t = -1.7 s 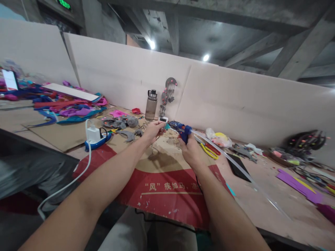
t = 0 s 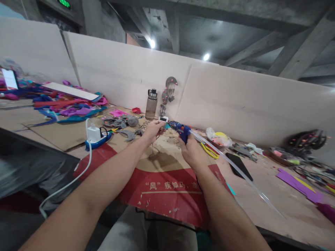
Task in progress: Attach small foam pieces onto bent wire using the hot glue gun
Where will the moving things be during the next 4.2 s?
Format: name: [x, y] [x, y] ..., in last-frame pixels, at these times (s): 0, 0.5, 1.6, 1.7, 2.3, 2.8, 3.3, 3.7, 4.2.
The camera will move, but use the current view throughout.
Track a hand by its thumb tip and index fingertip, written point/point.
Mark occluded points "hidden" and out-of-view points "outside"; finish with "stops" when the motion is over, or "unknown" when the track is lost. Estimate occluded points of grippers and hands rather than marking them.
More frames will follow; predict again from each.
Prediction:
blue hot glue gun: [183, 131] [183, 131] [183, 131] [184, 131] [191, 133] [185, 149] [179, 143] stops
bent wire with teal foam piece: [166, 126] [167, 126] [166, 126] [166, 126] [166, 125] [170, 127] [178, 131] [178, 131] [179, 134]
left hand: [167, 123]/[165, 125] [168, 123]/[165, 125] [166, 122]/[164, 124] [166, 122]/[164, 124] [165, 123]/[164, 124] [169, 126]/[170, 127] [175, 131]/[175, 131] [177, 131]/[177, 130] [178, 133]/[176, 133]
right hand: [180, 137]/[181, 131] [179, 137]/[181, 130] [180, 137]/[181, 131] [180, 137]/[182, 132] [185, 136]/[185, 134] [185, 138]/[187, 140] [178, 134]/[182, 133] stops

